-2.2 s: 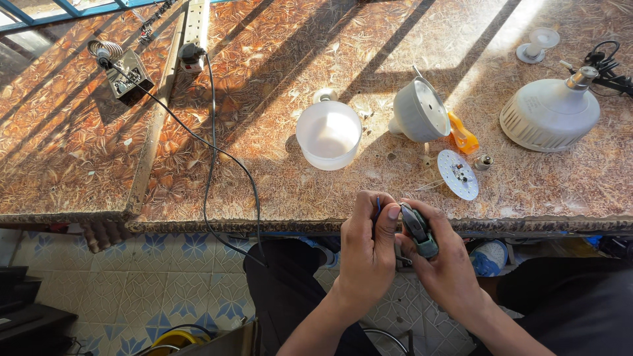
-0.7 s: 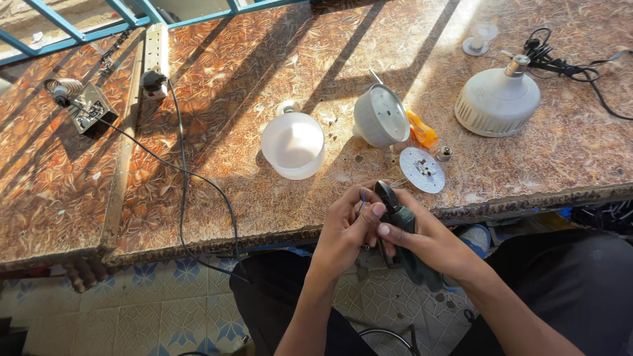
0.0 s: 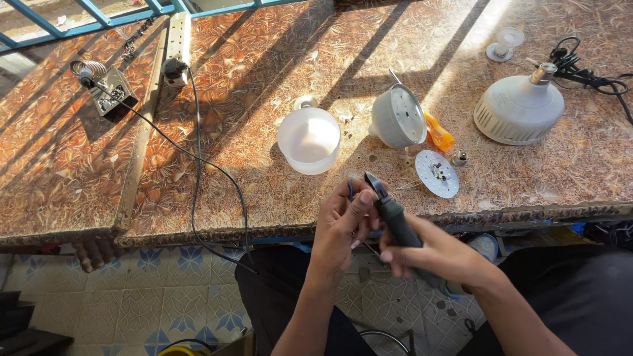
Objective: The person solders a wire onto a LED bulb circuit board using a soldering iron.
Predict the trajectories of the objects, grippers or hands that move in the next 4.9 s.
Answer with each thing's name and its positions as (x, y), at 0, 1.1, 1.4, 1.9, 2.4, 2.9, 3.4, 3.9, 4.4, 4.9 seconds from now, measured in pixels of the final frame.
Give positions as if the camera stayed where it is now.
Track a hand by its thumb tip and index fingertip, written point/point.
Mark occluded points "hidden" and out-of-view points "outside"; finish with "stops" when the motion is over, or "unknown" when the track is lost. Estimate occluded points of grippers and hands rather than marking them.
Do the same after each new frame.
green-handled cutting pliers: (398, 223) (503, 163) stops
short black cable with red and blue leads: (358, 216) (387, 214) (392, 221) (390, 223) (395, 223) (385, 230) (399, 255) (411, 251) (403, 246) (396, 252)
left hand: (369, 189)/(373, 194) (406, 211)/(405, 222) (412, 218)/(413, 226) (414, 223)/(409, 229) (404, 224)/(399, 226) (380, 209)/(398, 228) (409, 232)/(409, 267) (415, 235)/(413, 250) (404, 228)/(405, 248) (402, 231)/(402, 253)
right hand: (381, 258)/(378, 245) (449, 199)/(448, 191) (423, 221)/(418, 215) (426, 228)/(427, 223) (422, 220)/(419, 236) (429, 216)/(443, 239) (419, 232)/(417, 219) (425, 229)/(424, 228) (420, 235)/(410, 225) (412, 242)/(407, 229)

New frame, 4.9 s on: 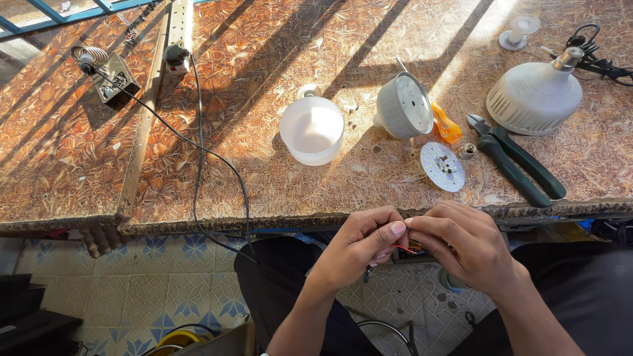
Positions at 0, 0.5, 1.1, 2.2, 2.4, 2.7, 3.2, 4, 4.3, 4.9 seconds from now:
short black cable with red and blue leads: (398, 246) (410, 233) (342, 172) (350, 178) stops
round white LED circuit board: (443, 167) (443, 167) (439, 165) (419, 190) (418, 192) (417, 193) (415, 195) (413, 195) (415, 195) (419, 189)
left hand: (404, 226)/(403, 248) (408, 228)/(415, 234) (387, 178)/(399, 168) (417, 183)/(417, 180) (414, 183)/(414, 181) (410, 182)/(418, 181) (417, 184)/(419, 178) (418, 186)/(421, 177) (420, 186)/(414, 182) (423, 188)/(425, 178)
right hand: (414, 236)/(409, 224) (417, 222)/(416, 223) (416, 195)/(441, 161) (430, 176)/(437, 158) (420, 185)/(426, 180) (413, 190)/(419, 186) (419, 187)/(419, 189) (416, 190)/(417, 195) (425, 184)/(421, 184) (432, 175)/(428, 174)

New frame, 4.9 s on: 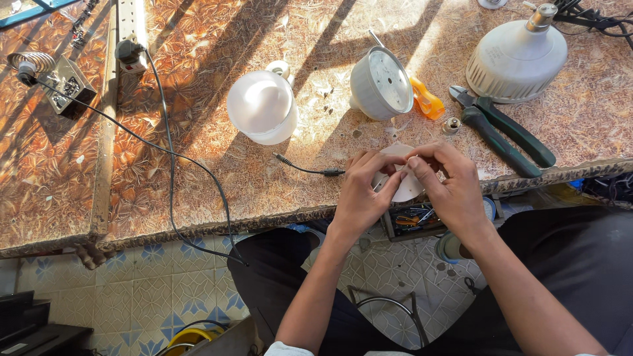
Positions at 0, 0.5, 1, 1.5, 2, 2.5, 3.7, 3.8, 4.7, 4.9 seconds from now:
round white LED circuit board: (401, 173) (402, 187) (395, 186) (393, 192) (391, 193) (396, 199) (390, 179) (389, 179) (396, 187) (395, 188)
left hand: (405, 172)/(406, 162) (404, 168)/(405, 165) (392, 169)/(400, 167) (396, 168)/(401, 169) (397, 171)/(401, 173) (408, 175)/(410, 173) (401, 174)/(402, 171) (400, 174)/(401, 172) (411, 181)/(414, 181) (408, 178)/(409, 176)
right hand: (412, 158)/(408, 156) (413, 160)/(405, 157) (410, 160)/(401, 156) (407, 164)/(395, 163) (404, 166)/(397, 165) (430, 156)/(421, 156) (408, 169)/(402, 165) (407, 169)/(402, 167) (424, 173)/(416, 175) (440, 157)/(429, 164)

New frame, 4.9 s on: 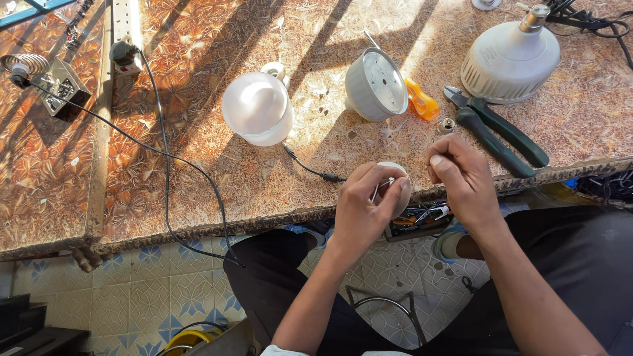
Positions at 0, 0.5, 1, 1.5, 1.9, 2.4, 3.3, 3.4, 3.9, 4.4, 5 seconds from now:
left hand: (404, 179)/(405, 177) (400, 175)/(401, 172) (396, 192)/(402, 143) (393, 163)/(398, 159) (394, 164)/(397, 162) (401, 169)/(404, 167) (401, 170)/(402, 169) (402, 170)/(403, 169) (399, 169)/(401, 168) stops
right hand: (436, 158)/(425, 164) (417, 152)/(417, 140) (388, 182)/(381, 185) (402, 161)/(399, 157) (406, 161)/(399, 158) (409, 165)/(403, 166) (431, 139)/(430, 156) (426, 141)/(427, 153) (421, 143)/(416, 138) (403, 167)/(398, 159) (409, 160)/(401, 156)

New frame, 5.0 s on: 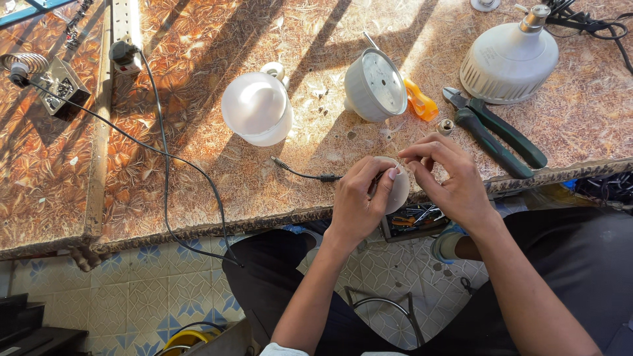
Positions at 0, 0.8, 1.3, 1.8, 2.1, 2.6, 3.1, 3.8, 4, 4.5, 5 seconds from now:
short black cable with red and blue leads: (325, 178) (318, 176) (298, 180) (314, 178) stops
round white LED circuit board: (391, 185) (384, 176) (374, 171) stops
soldering iron: (20, 74) (20, 74) (20, 74) (6, 72) outside outside (124, 38) (604, 206) outside (609, 124) outside
translucent white bulb diffuser: (257, 109) (257, 109) (257, 109) (257, 109) (257, 109) (257, 109) (257, 109) (257, 109) (257, 109) (242, 110) (217, 103)
left hand: (394, 168)/(399, 171) (387, 162)/(394, 159) (367, 160)/(366, 141) (229, 177)/(230, 162) (53, 147)/(72, 152) outside/(2, 52) (185, 143)/(207, 53) (622, 332)/(618, 297) (622, 329)/outside (269, 120)/(257, 103) (286, 90)/(267, 59)
right hand: (407, 161)/(399, 156) (425, 153)/(405, 152) (423, 149)/(427, 149) (415, 147)/(414, 150) (414, 147)/(409, 143) (452, 157)/(439, 141) (476, 213)/(453, 193) (579, 234)/(595, 169) outside outside/(604, 191) outside

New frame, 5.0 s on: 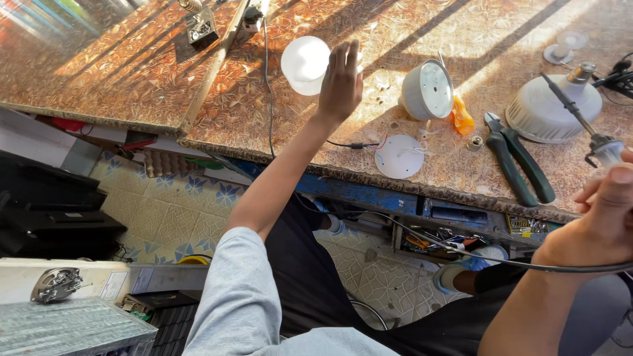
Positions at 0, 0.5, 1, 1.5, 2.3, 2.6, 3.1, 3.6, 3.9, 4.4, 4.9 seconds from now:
soldering iron: (605, 150) (627, 151) (481, 134) (456, 122) (505, 117) (470, 123) (468, 117) (477, 126) (503, 113) (509, 113) (519, 118)
small spool of solder wire: (355, 63) (361, 47) (396, 171) (415, 188) (397, 194) (395, 196) (386, 184) (396, 185) (403, 180) stops
left hand: (360, 72)/(356, 41) (383, 45)/(365, 38) (389, 138)/(400, 157) (416, 168)/(431, 174) (408, 166)/(411, 161) (406, 167)/(408, 146) (413, 169)/(407, 166) (421, 179)/(416, 177) (433, 174)/(429, 170) stops
right hand: (623, 170)/(616, 159) (605, 176)/(629, 153) (463, 161)/(453, 152) (422, 155)/(434, 145) (466, 145)/(463, 131) (434, 148)/(428, 138) (421, 158)/(430, 151) (435, 169)/(439, 161) (444, 158)/(454, 155) (448, 153)/(461, 148) (454, 156)/(470, 150)

